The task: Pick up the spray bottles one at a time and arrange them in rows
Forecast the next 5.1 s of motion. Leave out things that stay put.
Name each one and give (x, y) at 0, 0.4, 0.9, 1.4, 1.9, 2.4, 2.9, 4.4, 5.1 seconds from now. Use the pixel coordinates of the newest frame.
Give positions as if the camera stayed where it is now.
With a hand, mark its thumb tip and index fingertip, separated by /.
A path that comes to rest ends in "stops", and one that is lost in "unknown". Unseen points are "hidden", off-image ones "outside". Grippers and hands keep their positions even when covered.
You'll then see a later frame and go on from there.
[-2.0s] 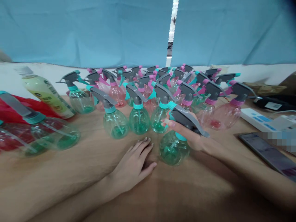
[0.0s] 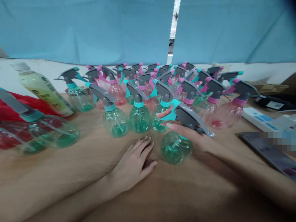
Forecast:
right hand: (170, 127)/(163, 123) (168, 128)/(160, 118) (169, 128)/(166, 123) (170, 125)/(169, 128) (169, 129)/(166, 122) (169, 129)/(164, 119) (169, 129)/(164, 118) (169, 126)/(169, 129) (169, 129)/(164, 120)

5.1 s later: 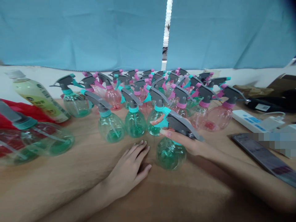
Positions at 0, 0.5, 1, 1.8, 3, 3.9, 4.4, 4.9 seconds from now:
right hand: (162, 134)/(157, 125) (162, 134)/(158, 125) (161, 134)/(158, 126) (162, 133)/(158, 127) (165, 135)/(156, 124) (165, 136)/(153, 120) (166, 137)/(155, 123) (165, 132)/(157, 130)

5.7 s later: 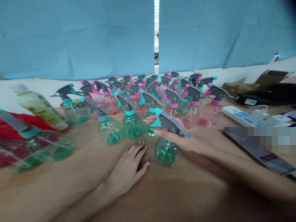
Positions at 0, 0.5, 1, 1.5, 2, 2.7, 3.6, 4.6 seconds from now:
green spray bottle with grey and teal trigger: (168, 144) (169, 145) (169, 145) (111, 165) (80, 146) (79, 134) stops
green spray bottle with grey and teal trigger: (108, 126) (108, 126) (108, 126) (108, 126) (108, 126) (108, 126) (108, 129) (132, 160)
left hand: (148, 163)/(148, 148) (148, 161)/(148, 148) (146, 163)/(145, 150) (96, 195)/(100, 175) (68, 203)/(74, 181) (79, 191)/(84, 173) (102, 177)/(106, 161) (138, 177)/(124, 148)
right hand: (156, 133)/(147, 121) (154, 132)/(150, 124) (162, 150)/(161, 123) (97, 183)/(110, 153) (62, 156)/(81, 132) (63, 157)/(75, 131) (94, 134)/(112, 122) (116, 174)/(131, 145)

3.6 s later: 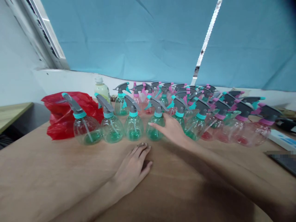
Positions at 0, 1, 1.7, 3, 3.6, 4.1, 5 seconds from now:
green spray bottle with grey and teal trigger: (156, 122) (187, 152) (216, 147) (223, 144) stops
left hand: (150, 161)/(152, 149) (189, 170)/(177, 140) (212, 169)/(200, 140) (194, 165)/(190, 146) (195, 165)/(190, 148) stops
right hand: (150, 123)/(159, 117) (188, 157)/(188, 138) (220, 132)/(211, 125) (217, 128)/(211, 132) (215, 129)/(209, 126) stops

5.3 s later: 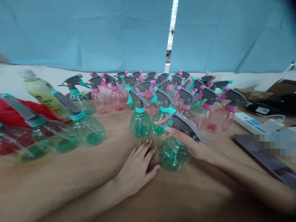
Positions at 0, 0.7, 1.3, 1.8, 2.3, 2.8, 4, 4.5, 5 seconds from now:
right hand: (168, 129)/(161, 125) (167, 129)/(162, 126) (169, 126)/(166, 131) (168, 128)/(165, 129) (168, 130)/(162, 125) (168, 129)/(162, 125) (168, 129)/(162, 125) (168, 128)/(164, 128) (169, 126)/(167, 134)

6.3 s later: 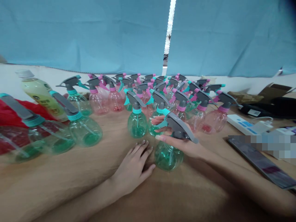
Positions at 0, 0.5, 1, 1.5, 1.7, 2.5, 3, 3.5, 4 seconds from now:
right hand: (158, 140)/(155, 121) (159, 139)/(156, 124) (160, 135)/(158, 128) (160, 133)/(165, 133) (160, 133)/(164, 133) (158, 136)/(157, 120) (159, 138)/(155, 127) (158, 139)/(155, 126) (160, 138)/(159, 129)

